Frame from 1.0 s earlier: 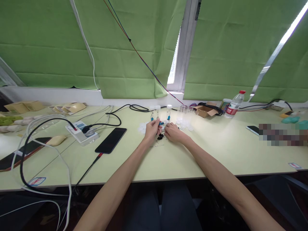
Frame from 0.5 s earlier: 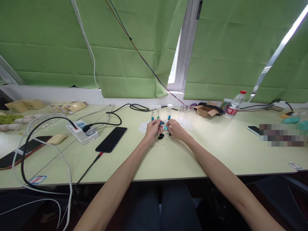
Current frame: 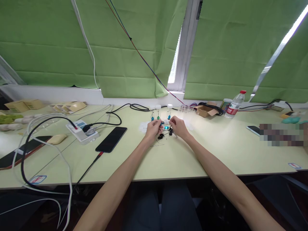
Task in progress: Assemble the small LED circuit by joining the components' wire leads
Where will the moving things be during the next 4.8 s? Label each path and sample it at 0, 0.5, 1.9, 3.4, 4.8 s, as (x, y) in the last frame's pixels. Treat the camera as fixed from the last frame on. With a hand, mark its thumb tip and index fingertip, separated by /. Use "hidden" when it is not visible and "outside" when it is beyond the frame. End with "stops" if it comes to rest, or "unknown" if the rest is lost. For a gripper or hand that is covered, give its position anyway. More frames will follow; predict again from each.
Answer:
right hand: (171, 122)/(171, 123) (173, 122)/(173, 123) (174, 131)/(173, 131) (175, 130)/(172, 130) (174, 127)/(173, 127)

